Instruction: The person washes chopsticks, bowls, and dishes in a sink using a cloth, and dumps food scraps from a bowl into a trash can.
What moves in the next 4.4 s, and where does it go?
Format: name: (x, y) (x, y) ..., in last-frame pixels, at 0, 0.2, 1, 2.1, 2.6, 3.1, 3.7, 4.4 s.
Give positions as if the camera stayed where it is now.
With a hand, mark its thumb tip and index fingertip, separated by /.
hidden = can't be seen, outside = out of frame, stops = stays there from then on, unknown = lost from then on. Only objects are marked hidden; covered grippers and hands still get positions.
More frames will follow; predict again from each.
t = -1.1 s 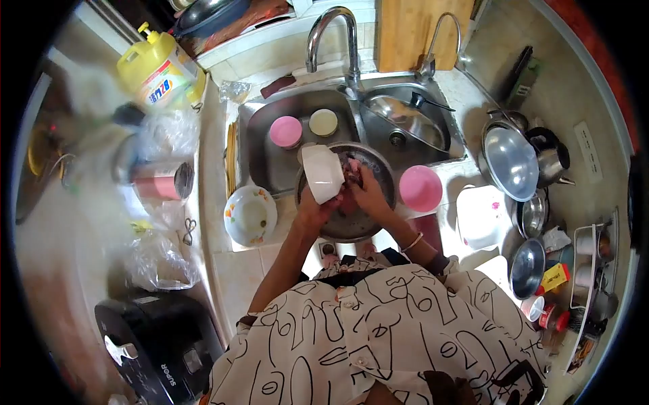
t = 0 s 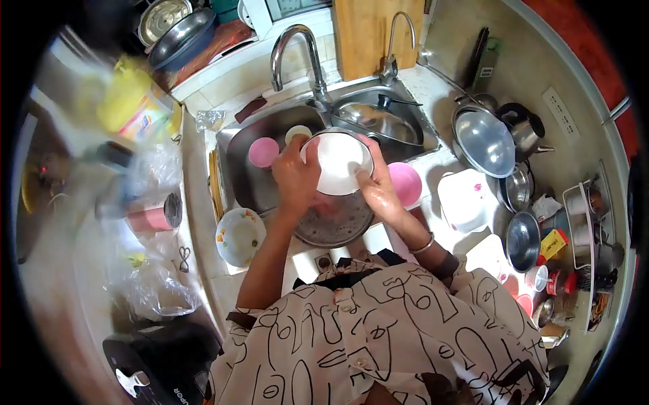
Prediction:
white bowl: (337, 163) (341, 159) (348, 160) (349, 177) (356, 173) (358, 173) (353, 174) (356, 178)
left hand: (315, 141)/(309, 140) (321, 144)/(315, 142) (338, 141)/(336, 135) (353, 151)/(315, 109) (345, 157)/(316, 119) (355, 182)/(349, 177) (330, 177)/(326, 153) (338, 173)/(326, 140)
right hand: (355, 169)/(355, 139) (362, 165)/(365, 135) (365, 178)/(375, 142) (367, 190)/(371, 153) (375, 188)/(378, 152) (381, 190)/(389, 150) (370, 179)/(378, 154) (381, 185)/(386, 150)

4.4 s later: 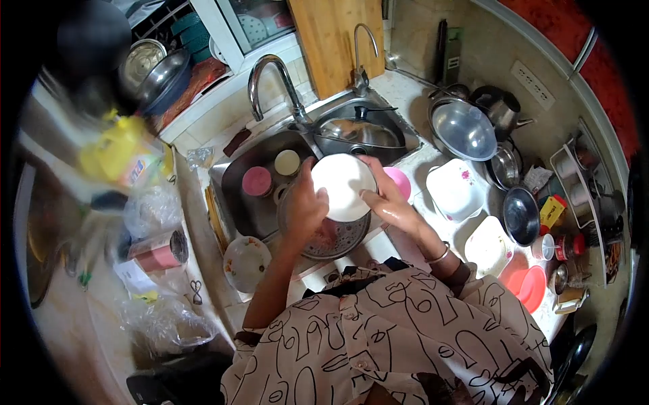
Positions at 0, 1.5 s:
left hand: (326, 186)/(310, 158) (327, 183)/(329, 158)
right hand: (366, 190)/(364, 156) (368, 176)/(364, 156)

